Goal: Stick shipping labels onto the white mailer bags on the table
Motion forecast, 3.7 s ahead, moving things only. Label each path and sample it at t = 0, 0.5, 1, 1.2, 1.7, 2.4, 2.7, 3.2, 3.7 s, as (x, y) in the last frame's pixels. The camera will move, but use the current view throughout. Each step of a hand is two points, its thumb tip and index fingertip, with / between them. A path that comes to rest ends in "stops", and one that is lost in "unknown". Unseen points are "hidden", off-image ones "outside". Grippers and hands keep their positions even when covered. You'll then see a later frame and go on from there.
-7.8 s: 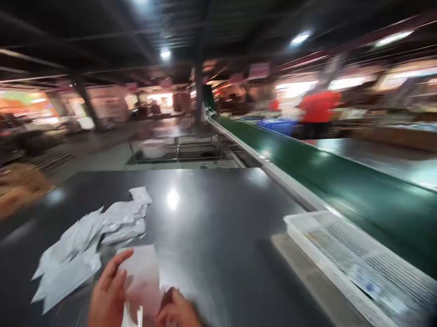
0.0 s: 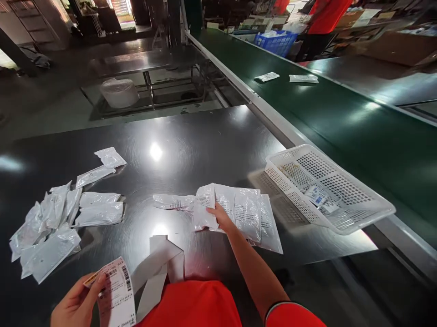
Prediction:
strip of shipping labels: (133, 289) (134, 282) (136, 282) (134, 280) (133, 272) (134, 268) (134, 270) (139, 269) (142, 279)
white mailer bag: (172, 203) (171, 202) (175, 205) (175, 208) (179, 214) (182, 223) (175, 213) stops
left hand: (104, 274)/(102, 273) (110, 264)/(107, 265) (110, 262)/(109, 266) (111, 261)/(110, 264) (113, 255)/(113, 261) (118, 249)/(119, 254) (119, 250)/(119, 254) (121, 253)/(119, 256) (128, 258)/(126, 257)
right hand: (207, 210)/(206, 202) (185, 214)/(187, 199) (174, 224)/(182, 212) (171, 216)/(172, 203) (172, 206)/(173, 200) (176, 204)/(174, 202) (169, 190)/(165, 183) (179, 199)/(180, 192) (207, 224)/(206, 228)

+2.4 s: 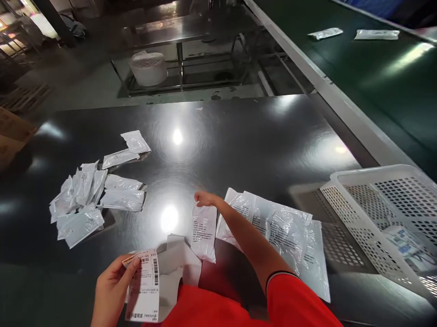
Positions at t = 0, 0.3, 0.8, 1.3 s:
strip of shipping labels: (154, 283) (153, 285) (158, 284) (161, 301)
white mailer bag: (204, 231) (199, 219) (198, 214) (198, 214)
left hand: (139, 259)/(138, 259) (139, 260)/(138, 259) (141, 264)/(138, 260) (149, 276)/(146, 266)
right hand: (198, 206)/(196, 203) (193, 191)/(190, 181) (203, 202)/(205, 194) (233, 238)/(230, 243)

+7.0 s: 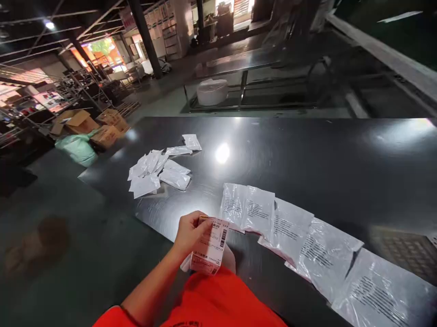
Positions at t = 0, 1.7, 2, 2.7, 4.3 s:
strip of shipping labels: (209, 247) (218, 251) (224, 246) (237, 237) hidden

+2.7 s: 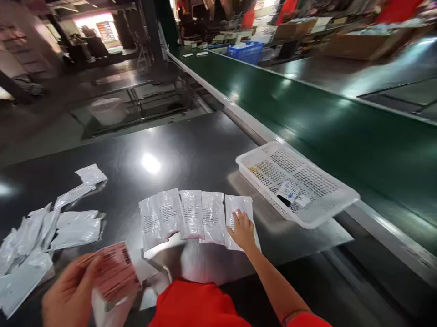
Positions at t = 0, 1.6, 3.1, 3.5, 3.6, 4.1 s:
strip of shipping labels: (119, 277) hidden (109, 243) (126, 273) (124, 272) (117, 270)
right hand: (229, 223)/(232, 213) (242, 213)/(239, 210) (129, 271)/(129, 268) (167, 238)/(164, 233) (193, 221)/(194, 211) (210, 219)/(210, 209)

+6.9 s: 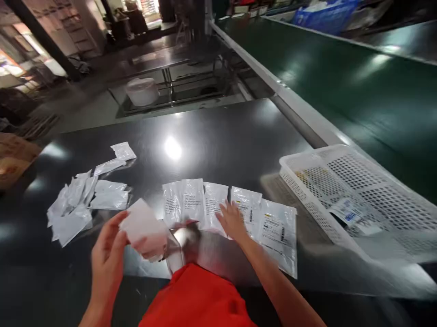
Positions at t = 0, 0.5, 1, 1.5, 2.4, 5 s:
strip of shipping labels: hidden (143, 247) (163, 275) (169, 252) (156, 250) (160, 249)
printed shipping label: hidden (142, 256) (161, 284) (237, 207) (239, 209) (218, 212)
right hand: (214, 216)/(215, 207) (161, 247)/(164, 252) (169, 256)/(170, 255) (253, 192)/(252, 189) (228, 198)/(228, 196) (168, 250)/(176, 240)

